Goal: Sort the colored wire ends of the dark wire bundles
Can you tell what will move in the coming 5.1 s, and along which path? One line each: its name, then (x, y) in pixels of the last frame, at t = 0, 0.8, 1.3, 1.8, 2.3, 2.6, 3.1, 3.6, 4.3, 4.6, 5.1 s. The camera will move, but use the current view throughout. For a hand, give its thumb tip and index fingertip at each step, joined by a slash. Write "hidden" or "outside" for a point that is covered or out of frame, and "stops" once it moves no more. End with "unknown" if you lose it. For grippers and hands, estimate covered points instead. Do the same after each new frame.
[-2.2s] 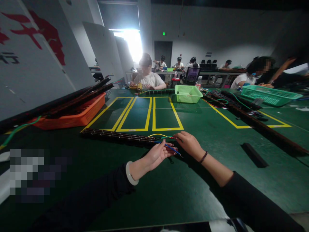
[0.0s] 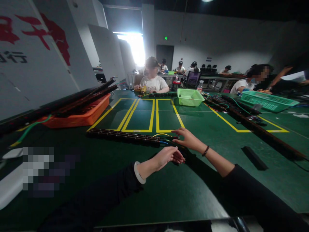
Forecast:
left hand: (179, 147)/(183, 158) (170, 141)/(179, 146) (169, 140)/(172, 144) (169, 141)/(174, 142) (172, 141)/(174, 142) (171, 142)/(175, 145) (171, 143)/(175, 144) (172, 142)/(176, 143) (172, 142)/(177, 146) (172, 142)/(176, 146) (171, 140)/(177, 143)
right hand: (174, 141)/(171, 132) (169, 143)/(172, 146) (171, 147)/(168, 144) (176, 150)/(178, 146) (177, 142)/(179, 143) (180, 138)/(177, 138) (177, 147)/(174, 145) (179, 156)/(180, 149) (180, 142)/(179, 144) (180, 145)/(178, 142) (182, 148)/(174, 143)

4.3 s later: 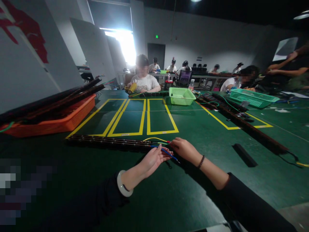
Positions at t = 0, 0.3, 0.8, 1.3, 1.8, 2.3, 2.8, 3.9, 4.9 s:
left hand: (162, 145)/(168, 149) (162, 146)/(167, 149) (161, 144)/(168, 146) (172, 153)/(175, 162) (172, 154)/(175, 163) (172, 154)/(175, 163) (172, 153)/(176, 163) (160, 145)/(166, 145) (162, 146)/(164, 148)
right hand: (171, 145)/(170, 147) (171, 148)/(169, 145) (173, 151)/(165, 146) (173, 155)/(173, 158) (169, 145)/(167, 141) (166, 144)/(165, 144) (164, 151)/(163, 149) (167, 154)/(165, 149) (169, 146)/(168, 145)

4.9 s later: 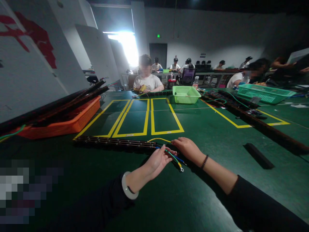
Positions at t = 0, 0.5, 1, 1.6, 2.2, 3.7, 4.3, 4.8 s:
left hand: (167, 146)/(170, 149) (167, 146)/(172, 148) (166, 143)/(172, 147) (166, 146)/(172, 150) (166, 144)/(172, 149) (175, 151)/(179, 166) (175, 153)/(179, 167) (169, 145)/(181, 159)
right hand: (175, 146)/(173, 145) (175, 152)/(175, 147) (176, 153)/(172, 152) (177, 150)/(174, 151) (178, 161)/(170, 159) (165, 143)/(162, 140) (163, 149)/(165, 151) (166, 148)/(169, 152)

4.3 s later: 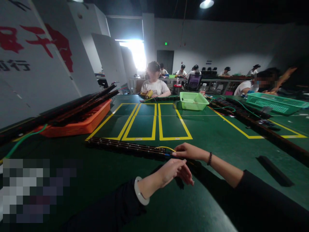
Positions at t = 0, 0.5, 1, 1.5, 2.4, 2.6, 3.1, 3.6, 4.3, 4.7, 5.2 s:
left hand: (187, 161)/(192, 176) (180, 152)/(192, 168) (177, 151)/(185, 155) (176, 152)/(180, 154) (176, 151)/(186, 152) (175, 150)/(184, 155) (175, 150)/(185, 155) (175, 151)/(184, 150) (175, 150)/(185, 153) (177, 152)/(184, 155) (178, 153)/(184, 156)
right hand: (173, 155)/(174, 158) (176, 155)/(179, 160) (176, 156)/(175, 159) (177, 164)/(171, 158) (182, 160)/(180, 163) (182, 159)/(179, 161) (182, 158)/(177, 157) (184, 157)/(180, 159) (183, 160)/(178, 157) (184, 159)/(179, 154) (187, 162)/(179, 157)

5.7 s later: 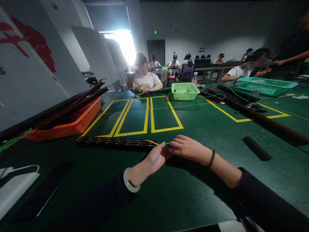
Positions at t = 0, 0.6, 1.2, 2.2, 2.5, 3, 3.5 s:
right hand: (174, 153)/(171, 153) (174, 148)/(168, 143) (173, 143)/(168, 140) (176, 143)/(171, 141) (177, 137)/(173, 135) (177, 147)/(176, 148) (173, 164)/(170, 156)

